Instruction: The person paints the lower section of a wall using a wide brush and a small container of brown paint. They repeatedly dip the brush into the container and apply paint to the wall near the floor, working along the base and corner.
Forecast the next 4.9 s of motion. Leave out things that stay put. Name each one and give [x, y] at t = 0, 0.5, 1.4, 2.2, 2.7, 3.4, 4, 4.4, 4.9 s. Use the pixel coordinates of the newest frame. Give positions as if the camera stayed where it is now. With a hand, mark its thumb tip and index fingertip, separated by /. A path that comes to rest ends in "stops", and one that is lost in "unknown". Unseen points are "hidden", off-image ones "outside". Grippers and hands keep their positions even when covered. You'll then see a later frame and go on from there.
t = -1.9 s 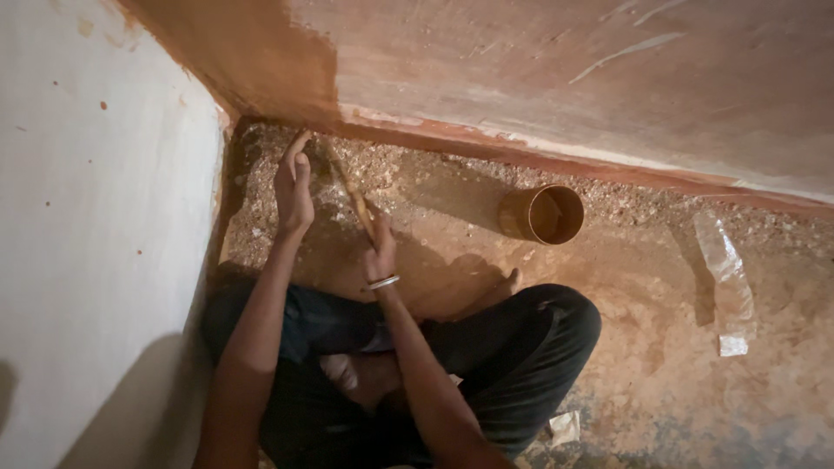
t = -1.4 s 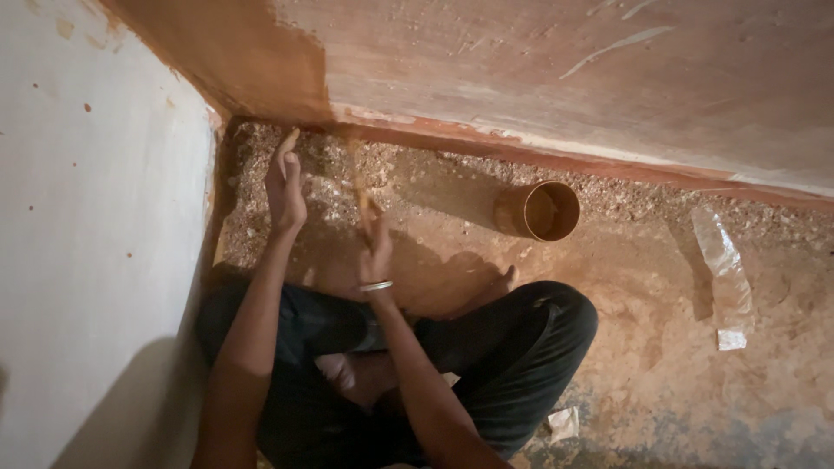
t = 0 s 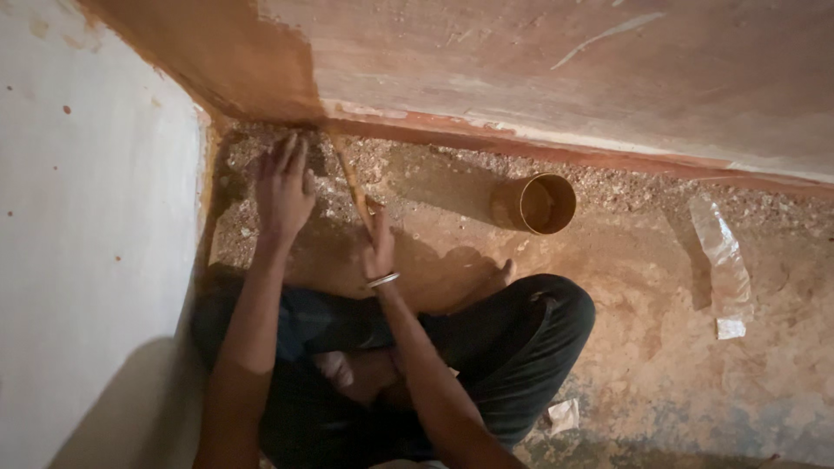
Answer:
wide paint brush: [354, 185] [424, 183] [372, 186] [377, 188] [354, 184] [341, 189] [390, 189] [474, 193] [492, 202]
left hand: [308, 165]/[303, 137] [319, 173]/[310, 136] [320, 170]/[310, 134] [318, 168]/[307, 132] [305, 165]/[294, 124] [300, 169]/[288, 125] [319, 176]/[314, 134] [342, 186]/[338, 139] [353, 184]/[343, 133]
right hand: [363, 225]/[370, 197] [407, 205]/[428, 196] [369, 215]/[385, 196] [386, 240]/[404, 203] [353, 218]/[385, 194] [349, 214]/[356, 191] [401, 210]/[407, 191] [461, 205]/[488, 198] [461, 207]/[485, 201]

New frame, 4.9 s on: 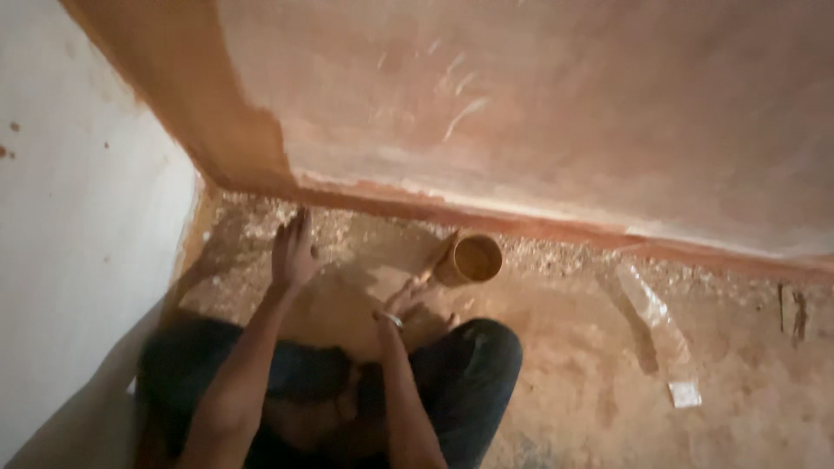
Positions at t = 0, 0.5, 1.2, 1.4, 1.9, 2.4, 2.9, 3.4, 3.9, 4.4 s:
wide paint brush: [437, 262] [407, 251] [377, 254] [418, 261] [410, 256] [399, 254] [346, 253] [371, 252] [417, 262] [403, 257]
right hand: [409, 265]/[432, 262] [395, 267]/[410, 262] [371, 264]/[393, 252] [407, 266]/[433, 271] [402, 267]/[426, 270] [390, 269]/[409, 266] [353, 273]/[368, 255] [369, 274]/[392, 258] [403, 278]/[421, 276] [393, 274]/[408, 270]

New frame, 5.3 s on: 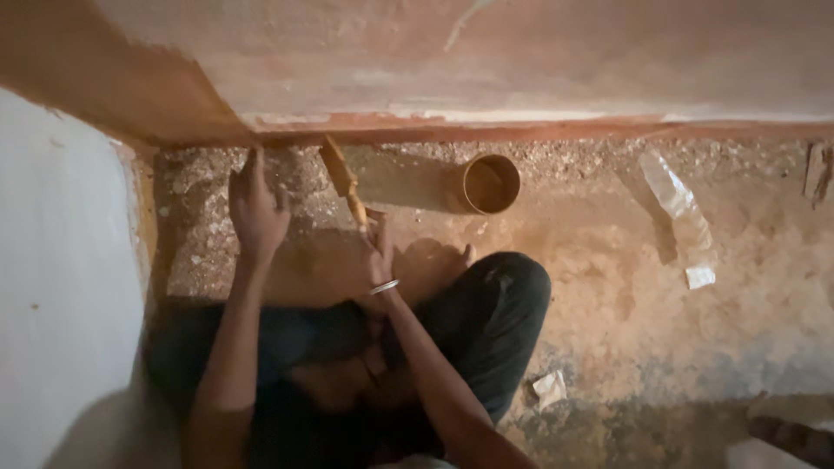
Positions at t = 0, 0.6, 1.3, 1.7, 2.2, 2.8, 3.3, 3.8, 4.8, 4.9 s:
wide paint brush: [349, 189] [501, 187] [486, 173] [488, 199] [432, 223] [389, 220] [413, 228] [422, 233] [423, 218] [432, 217]
small paint mug: [487, 184] [487, 184] [485, 187] [487, 184] [421, 211] [390, 224] stops
left hand: [278, 184]/[254, 144] [428, 178]/[423, 168] [459, 188]/[451, 166] [463, 189]/[455, 174] [393, 224]/[386, 209] [367, 233]/[357, 223] stops
right hand: [360, 222]/[364, 206] [525, 212]/[524, 198] [502, 180]/[505, 173] [509, 204]/[505, 196] [456, 244]/[443, 217] [411, 222]/[400, 215] [439, 237]/[427, 231] [460, 252]/[441, 232] [441, 209]/[474, 217] [455, 203]/[485, 212]

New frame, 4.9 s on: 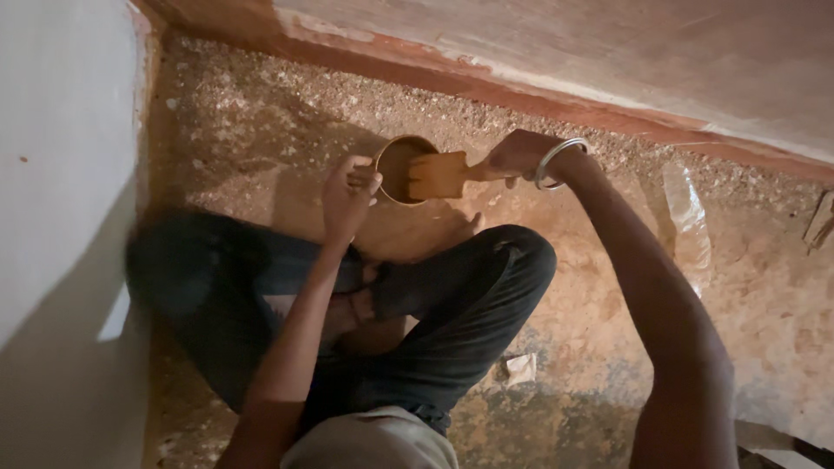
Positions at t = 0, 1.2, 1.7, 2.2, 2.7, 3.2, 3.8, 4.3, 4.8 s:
right hand: [479, 164]/[506, 181] [488, 182]/[479, 173] [473, 192]/[468, 177] [496, 191]/[474, 179] [479, 185]/[476, 168] [512, 197]/[498, 183] [506, 195]/[479, 178] [496, 203]/[486, 174] [501, 198]/[492, 171]

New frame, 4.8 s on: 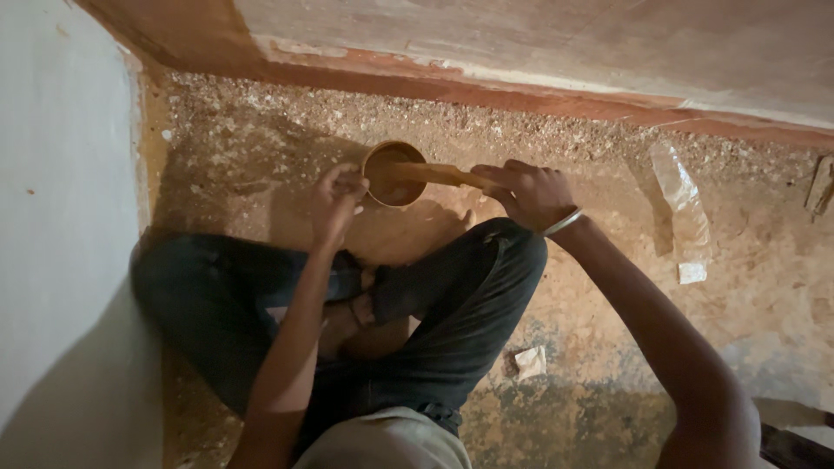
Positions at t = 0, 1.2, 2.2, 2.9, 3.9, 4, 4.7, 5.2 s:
wide paint brush: [447, 175] [492, 130] outside hidden hidden hidden hidden hidden
small paint mug: [394, 175] [429, 179] [502, 227] hidden hidden hidden hidden hidden
left hand: [366, 182]/[357, 167] [406, 161]/[394, 156] unknown
right hand: [485, 191]/[474, 166] [516, 170]/[517, 149] [384, 46]/outside unknown

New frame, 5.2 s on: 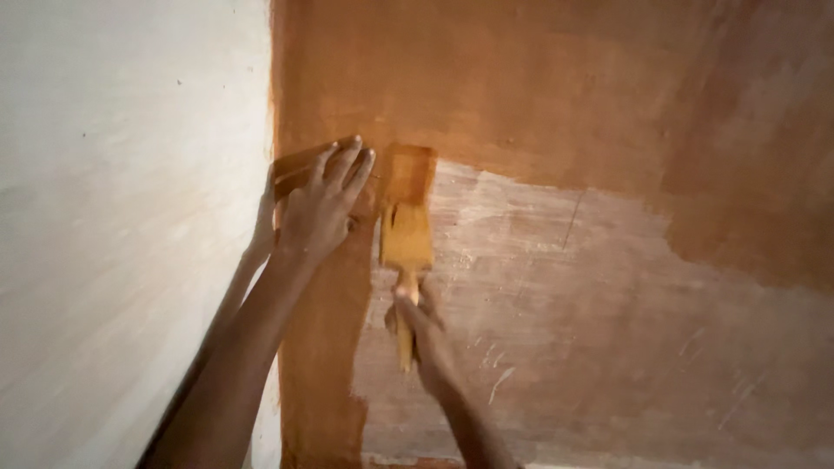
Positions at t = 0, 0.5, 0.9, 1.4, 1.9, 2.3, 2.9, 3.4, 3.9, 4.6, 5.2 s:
wide paint brush: [407, 262] [403, 272] [395, 272] [397, 256] [395, 258] [399, 211] [395, 258] [396, 267] [395, 275] [409, 233] [419, 201]
left hand: [346, 219]/[369, 153] [343, 230]/[370, 153] [346, 234]/[369, 156] [336, 224]/[369, 155] [341, 232]/[369, 156] [351, 247]/[368, 157] [343, 231]/[370, 156] [348, 237]/[369, 158] [349, 238]/[369, 157] [354, 249]/[368, 163] [354, 250]/[367, 161]
right hand: [402, 289]/[400, 275] [396, 290]/[392, 278] [385, 292]/[383, 279] [387, 276]/[383, 267] [386, 279]/[389, 266] [391, 241]/[386, 230] [387, 275]/[385, 265] [386, 286]/[384, 270] [385, 290]/[385, 274] [402, 267]/[399, 255] [409, 237]/[406, 224]

